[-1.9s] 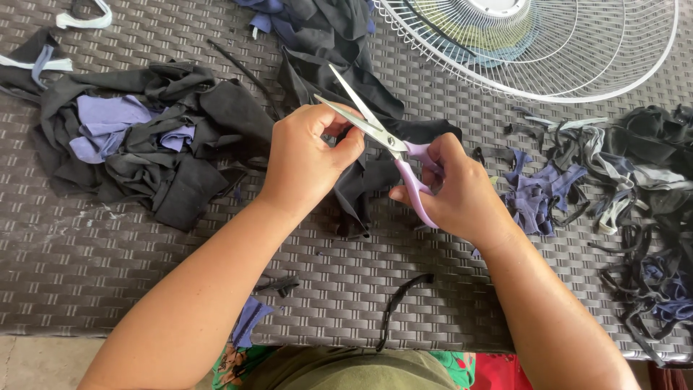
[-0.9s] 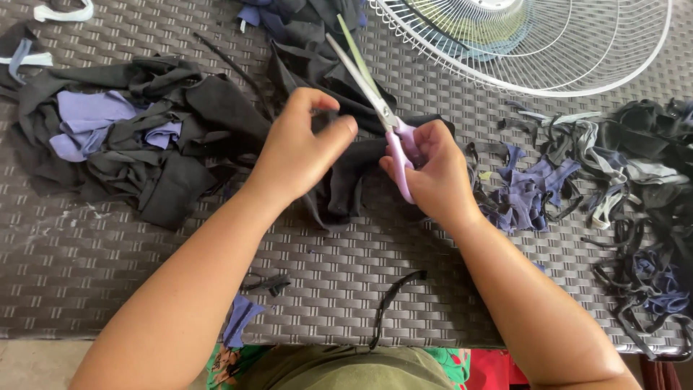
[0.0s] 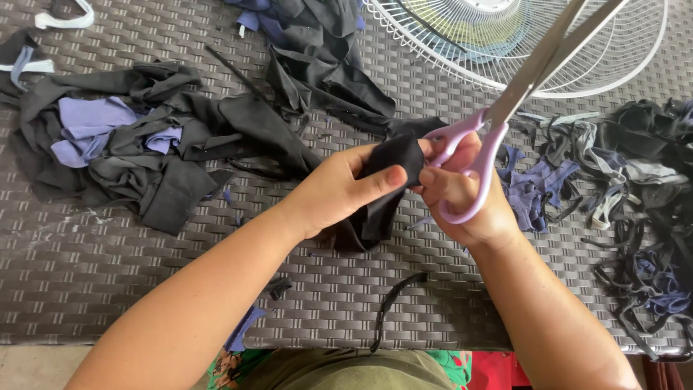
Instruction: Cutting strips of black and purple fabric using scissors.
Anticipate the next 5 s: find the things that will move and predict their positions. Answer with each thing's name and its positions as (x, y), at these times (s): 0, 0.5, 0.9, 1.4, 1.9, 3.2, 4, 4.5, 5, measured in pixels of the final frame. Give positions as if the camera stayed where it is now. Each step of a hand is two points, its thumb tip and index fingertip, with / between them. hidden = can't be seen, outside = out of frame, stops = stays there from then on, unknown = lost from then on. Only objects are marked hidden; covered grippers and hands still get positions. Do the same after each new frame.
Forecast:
purple-handled scissors: (498, 115) (486, 105) (478, 106) (486, 104) (487, 116) (463, 128) (496, 117) (478, 116) (491, 118)
long black fabric strip: (384, 179) (386, 179) (384, 187) (387, 184) (391, 189) (385, 186) (387, 193) (391, 185) (394, 196)
left hand: (397, 175)/(406, 148) (395, 168)/(395, 157) (395, 179)/(409, 158) (402, 172)/(400, 150) (399, 174)/(398, 156) (394, 165)/(392, 150) (398, 165)/(402, 158) (415, 190)/(410, 127) (402, 176)/(408, 154)
right hand: (432, 173)/(436, 141) (429, 166)/(436, 133) (421, 167)/(433, 137) (424, 162)/(436, 138) (420, 167)/(439, 145) (411, 170)/(451, 152) (422, 162)/(451, 139) (416, 172)/(440, 146) (420, 168)/(429, 149)

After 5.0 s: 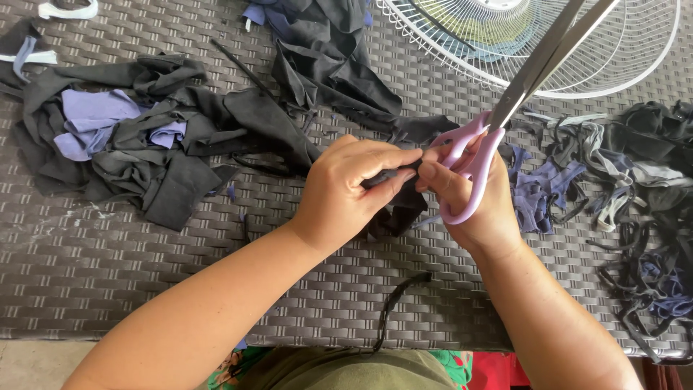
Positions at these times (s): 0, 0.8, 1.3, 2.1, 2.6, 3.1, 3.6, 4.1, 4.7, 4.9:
purple-handled scissors: (499, 117) (397, 137) (420, 113) (405, 137) (407, 139) (423, 110) (440, 111) stops
long black fabric strip: (398, 195) (356, 179) (357, 175) (352, 179) (349, 179) (361, 180) (385, 176) (402, 176) (409, 166) (410, 171)
left hand: (407, 175)/(414, 153) (359, 124)/(358, 116) (371, 128)/(368, 117) (361, 123)/(360, 114) (358, 121)/(355, 114) (371, 133)/(379, 126) (388, 151)/(395, 138) (400, 165)/(396, 154) (380, 143)/(379, 128) (378, 174)/(402, 133)
right hand: (425, 167)/(435, 148) (398, 180)/(438, 154) (413, 166)/(460, 140) (408, 181)/(447, 155) (414, 176)/(447, 161) (435, 158)/(458, 125) (394, 184)/(417, 147) (427, 154)/(421, 159) (434, 144)/(436, 133) (438, 146)/(434, 139)

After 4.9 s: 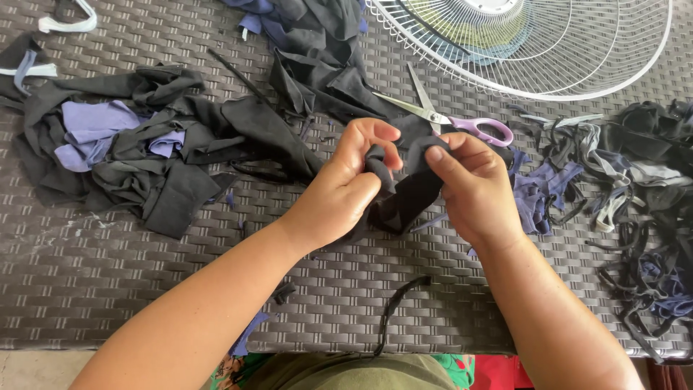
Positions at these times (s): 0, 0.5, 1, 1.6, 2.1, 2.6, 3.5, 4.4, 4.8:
long black fabric strip: (409, 179) (384, 179) (379, 178) (385, 182) (402, 183) (411, 179) (382, 202) (396, 203) (408, 184)
left hand: (378, 182)/(400, 141) (385, 159)/(379, 134) (383, 151)/(372, 109) (385, 155)/(382, 150) (384, 163)/(397, 141) (392, 157)/(398, 144) (389, 169)/(392, 163) (402, 181)/(401, 172) (396, 176)/(395, 173)
right hand: (437, 153)/(432, 146) (407, 193)/(401, 180) (412, 190)/(407, 178) (412, 181)/(404, 168) (423, 169)/(410, 156) (427, 156)/(431, 148) (409, 189)/(412, 183) (436, 166)/(437, 162) (496, 125)/(492, 127)

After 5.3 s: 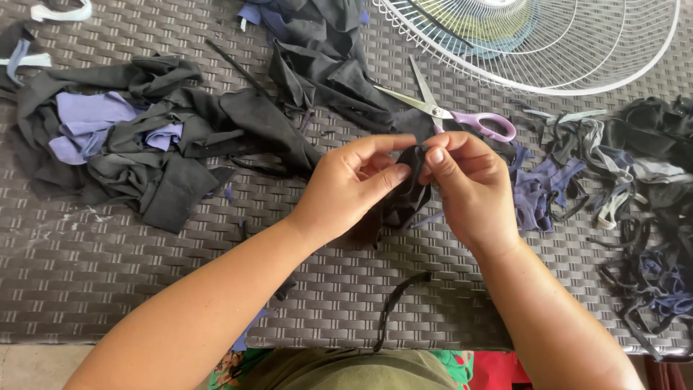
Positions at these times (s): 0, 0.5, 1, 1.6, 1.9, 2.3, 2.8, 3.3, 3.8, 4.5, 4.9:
long black fabric strip: (405, 190) (397, 178) (441, 173) (429, 195) (427, 205) (451, 111) (346, 206) (409, 200) (407, 216) (395, 216) (399, 208)
left hand: (407, 174)/(411, 138) (391, 157)/(386, 153) (384, 213)/(402, 178) (394, 169)/(388, 153) (394, 160)/(389, 147) (369, 135)/(364, 128) (245, 63)/(266, 75) (396, 165)/(401, 148) (413, 190)/(412, 177) (399, 182)/(396, 177) (406, 184)/(394, 174)
right hand: (434, 154)/(430, 148) (436, 151)/(431, 147) (557, 106)/(547, 115) (488, 141)/(484, 151) (438, 187)/(435, 185) (591, 94)/(577, 110) (401, 204)/(399, 199) (429, 164)/(425, 161) (421, 169)/(417, 162) (413, 184)/(412, 181) (427, 180)/(423, 166)

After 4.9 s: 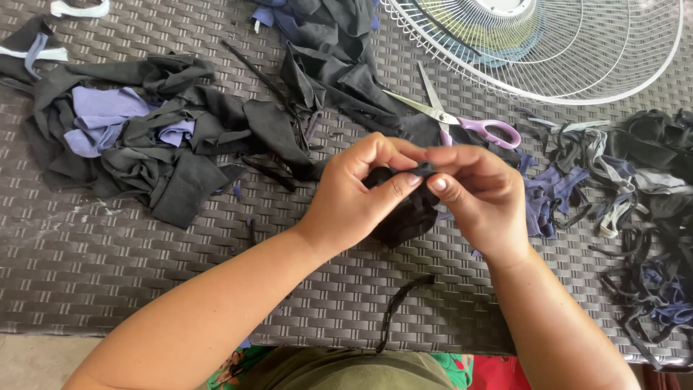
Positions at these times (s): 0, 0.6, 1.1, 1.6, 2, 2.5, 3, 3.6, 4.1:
long black fabric strip: (407, 208) (408, 208) (418, 206) (412, 190) (428, 154) (412, 180) (451, 142) (427, 174) (423, 168)
left hand: (415, 184)/(405, 174) (411, 177)/(402, 170) (424, 185)/(417, 173) (405, 166)/(400, 159) (404, 168)/(403, 164) (408, 172)/(409, 166) (409, 165)/(403, 160) (413, 181)/(427, 164) (402, 176)/(401, 166)
right hand: (435, 181)/(431, 167) (440, 182)/(435, 172) (457, 170)/(453, 163) (522, 124)/(522, 122) (594, 118)/(606, 118) (425, 175)/(428, 162) (517, 114)/(517, 119) (428, 175)/(433, 164) (444, 166)/(454, 161)

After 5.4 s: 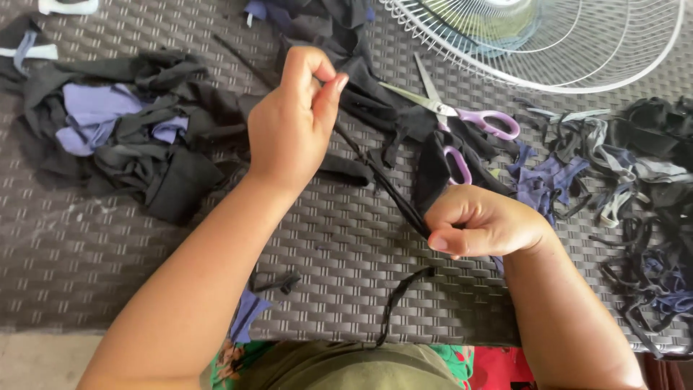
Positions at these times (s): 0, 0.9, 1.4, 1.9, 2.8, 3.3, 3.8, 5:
long black fabric strip: (388, 186) (387, 206) (391, 157) (424, 117) (246, 115) (246, 115) hidden hidden
black fabric strip with wide ends: (366, 95) (366, 95) (366, 95) (391, 104) (416, 113) (445, 131) (392, 99) (376, 110)
left hand: (346, 80)/(325, 78) (410, 147)/(346, 163) (373, 49)/(391, 50) (389, 90)/(365, 20) (378, 107)/(374, 100) (345, 168)/(350, 154) (248, 70)/(252, 34) (270, 78)/(249, 22)
right hand: (435, 245)/(473, 236) (393, 232)/(422, 237) (389, 249)/(371, 231) (447, 151)/(453, 108) (437, 151)/(449, 131) (527, 115)/(537, 109) (556, 89)/(563, 74) (464, 121)/(460, 131)

